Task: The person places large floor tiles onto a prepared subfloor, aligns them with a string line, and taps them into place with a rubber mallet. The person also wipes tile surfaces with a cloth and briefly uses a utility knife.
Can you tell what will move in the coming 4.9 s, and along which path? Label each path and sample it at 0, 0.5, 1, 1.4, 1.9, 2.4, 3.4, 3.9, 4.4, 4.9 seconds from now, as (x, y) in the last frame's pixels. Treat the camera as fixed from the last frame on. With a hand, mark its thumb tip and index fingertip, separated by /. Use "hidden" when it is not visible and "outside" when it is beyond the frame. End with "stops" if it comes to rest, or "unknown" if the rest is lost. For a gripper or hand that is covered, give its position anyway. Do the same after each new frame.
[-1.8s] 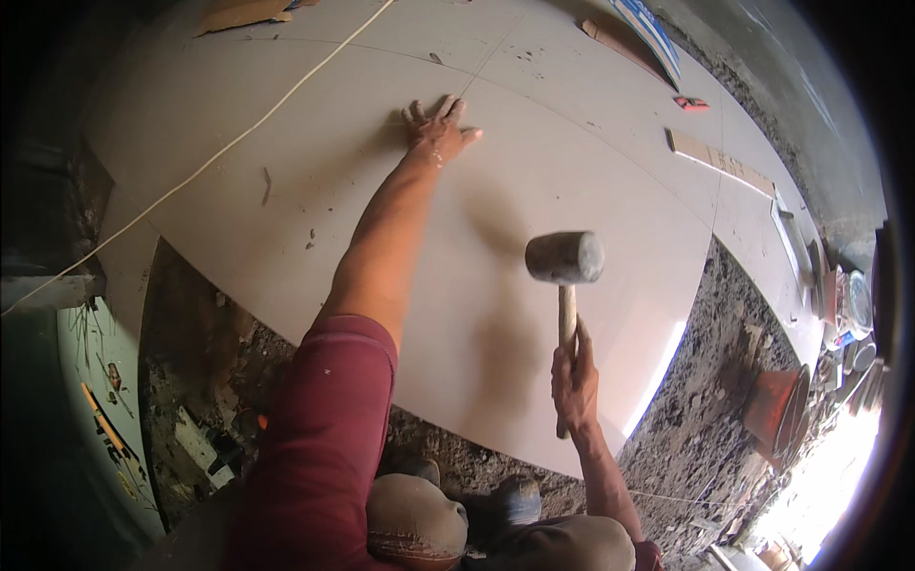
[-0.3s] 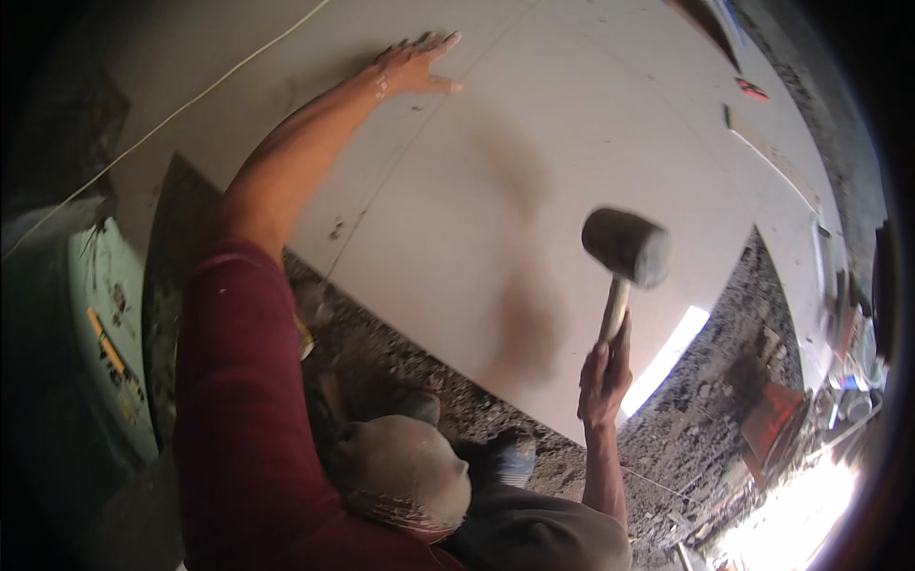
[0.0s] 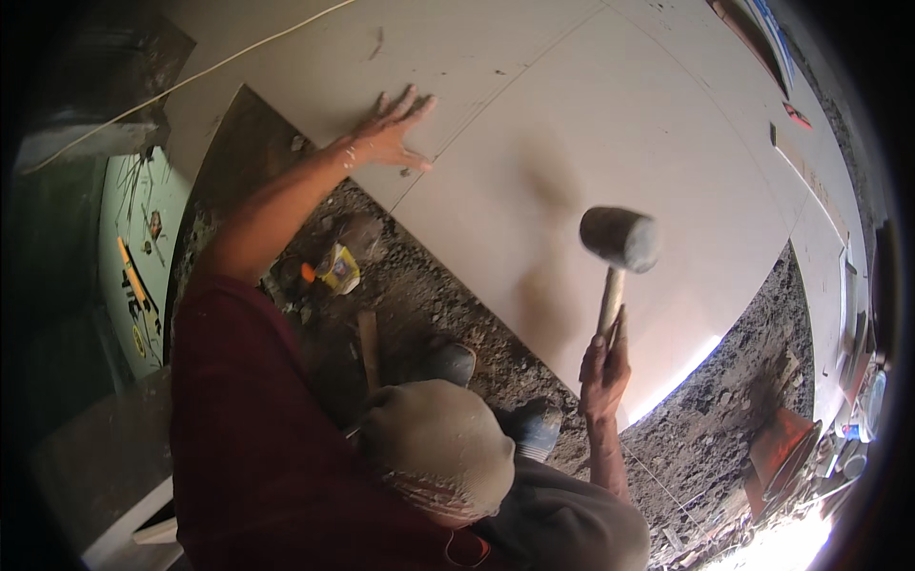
rubber mallet with wooden handle: (616, 268) (647, 224) (685, 234) (717, 260) (688, 339) (702, 312) (557, 485) stops
left hand: (423, 165)/(429, 98) (424, 185)/(428, 108) (416, 184)/(427, 108) (467, 195)/(502, 122) (569, 281)/(627, 230) (571, 286)/(629, 233) (486, 322)/(506, 305) (466, 304)/(470, 295) (466, 293)/(467, 289) (464, 289)/(474, 283)
right hand: (604, 335)/(625, 311) (630, 311)/(660, 281) (637, 326)/(666, 297) (682, 382)/(714, 348) (671, 405)/(700, 383) (663, 408)/(693, 386) (616, 454)/(623, 447) (492, 336)/(498, 315) (622, 441)/(619, 430) (588, 482)/(588, 482)

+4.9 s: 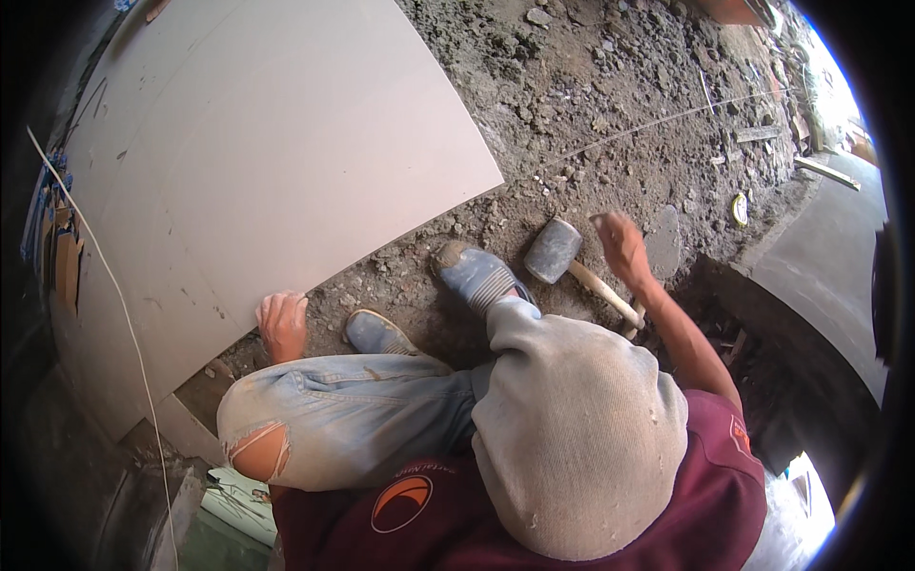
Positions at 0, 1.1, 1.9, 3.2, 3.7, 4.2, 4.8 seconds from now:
rubber mallet with wooden handle: (572, 266) (408, 168) (339, 100) (211, 14) (291, 52) (311, 20) outside
left hand: (304, 302)/(299, 293) (314, 239)/(279, 180) (251, 314)/(220, 261) (181, 163)/(158, 160) (239, 76)/(216, 54) (262, 23)/(244, 12) (255, 33)/(243, 19)
right hand: (593, 224)/(601, 222) (449, 219)/(455, 194) (367, 146)/(374, 107) (237, 68)/(239, 37) (326, 98)/(323, 51) (342, 61)/(340, 15) (327, 45)/outside

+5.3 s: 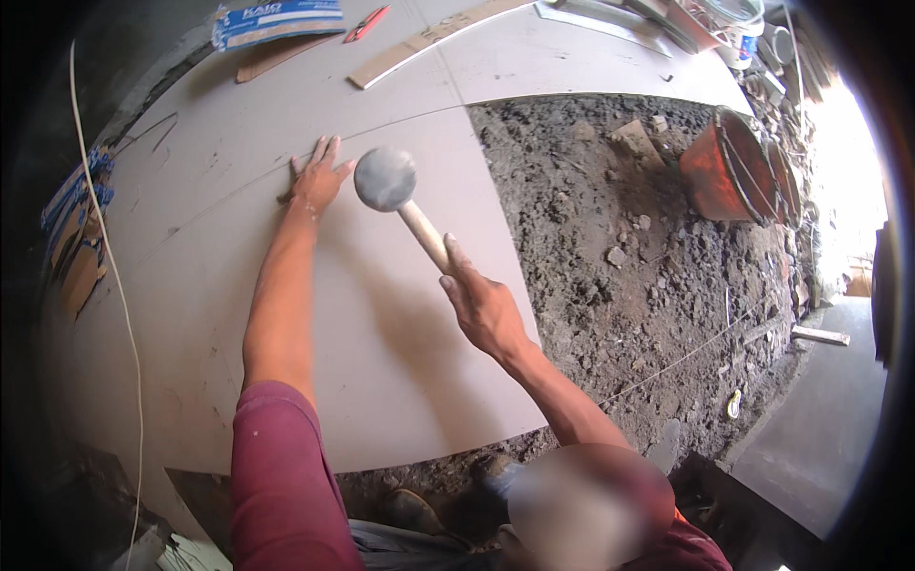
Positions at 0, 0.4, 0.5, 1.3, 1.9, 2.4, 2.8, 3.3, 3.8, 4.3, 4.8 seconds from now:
rubber mallet with wooden handle: (403, 206) (415, 269) (405, 272) (426, 293) (368, 245) (228, 250) (230, 263) (252, 301) (372, 359) (350, 357) (476, 426)
left hand: (351, 165)/(334, 139) (348, 162)/(337, 135) (397, 152)/(390, 127) (454, 147)/(437, 113) (248, 322)/(217, 299) (248, 322)/(216, 297) (249, 319)/(217, 295) (258, 361)/(228, 321) (274, 444)/(251, 389) (272, 444)/(250, 390) (351, 385)/(351, 314)
right hand: (446, 290)/(454, 239) (456, 337)/(458, 295) (449, 338)/(448, 296) (458, 341)/(444, 296) (416, 326)/(414, 281) (293, 314)/(276, 268) (277, 289)/(263, 254) (332, 351)/(311, 311) (416, 420)/(415, 376) (413, 406)/(399, 371) (517, 472)/(520, 440)

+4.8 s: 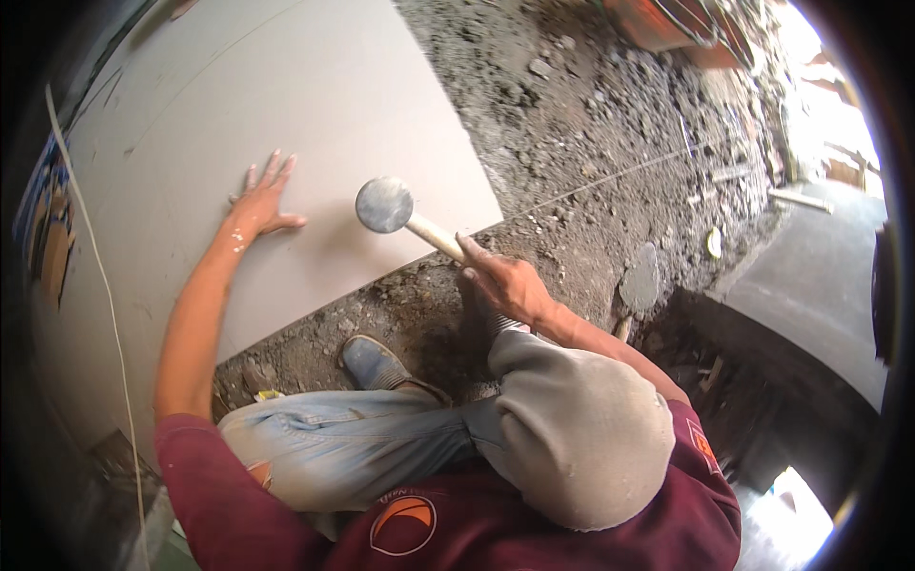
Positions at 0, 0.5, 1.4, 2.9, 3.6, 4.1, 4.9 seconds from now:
rubber mallet with wooden handle: (409, 220) (406, 195) (354, 65) (464, 289) (361, 96) (371, 76) (462, 189)
left hand: (294, 229)/(286, 159) (332, 204)/(310, 137) (334, 147)/(299, 95) unknown
right hand: (467, 275)/(461, 231) (468, 259)/(460, 215) (421, 132)/(418, 93) (540, 283)/(512, 267) (435, 148)/(434, 140) (423, 119)/(412, 90) (508, 237)/(506, 201)

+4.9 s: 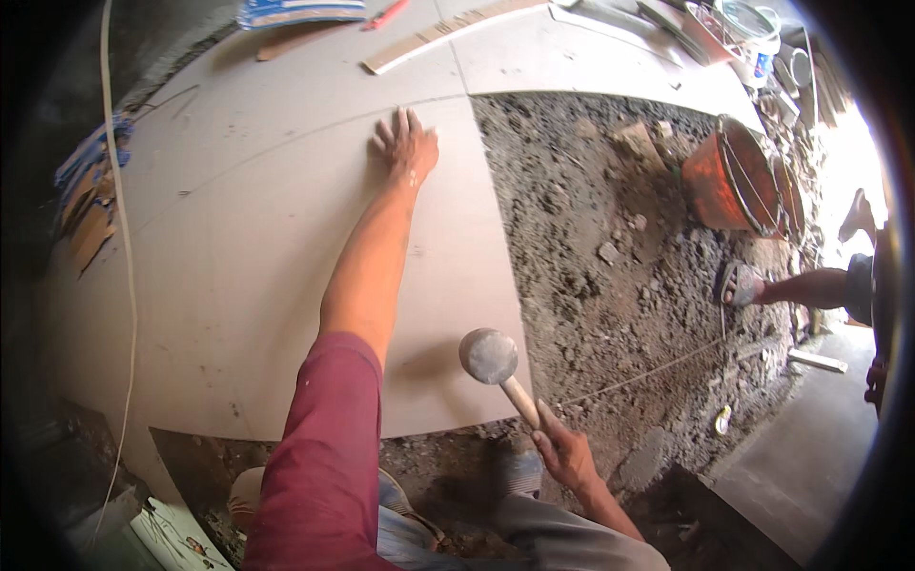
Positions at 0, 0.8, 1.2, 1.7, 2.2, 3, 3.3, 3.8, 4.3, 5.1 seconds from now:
rubber mallet with wooden handle: (505, 378) (618, 526) outside outside outside outside (438, 474) (360, 343) (363, 314) (343, 298)
left hand: (437, 135)/(410, 113) (223, 177)/(233, 155) unknown
right hand: (533, 433)/(541, 398) outside/(606, 561) outside unknown

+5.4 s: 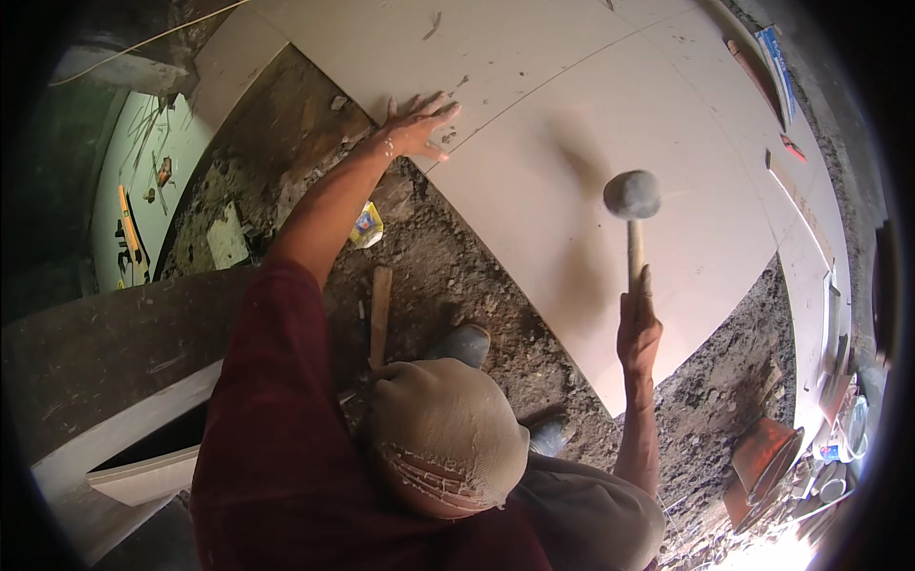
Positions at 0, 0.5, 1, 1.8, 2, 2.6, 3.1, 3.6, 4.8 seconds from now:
rubber mallet with wooden handle: (633, 218) (677, 224) (697, 258) (699, 226) (754, 148) (523, 390) (508, 357) (519, 339) (715, 214)
left hand: (440, 161)/(455, 109) (557, 123)/(567, 76) (667, 92)/(660, 59) (608, 181)/(616, 124) (624, 190)/(619, 134) unknown
right hand: (628, 300)/(649, 269) (654, 301)/(679, 276) (669, 314)/(693, 295) (678, 288)/(698, 270) (720, 236)/(748, 209) (597, 411)/(568, 388) (584, 398)/(557, 370) (559, 364)/(527, 333) (701, 278)/(707, 273)

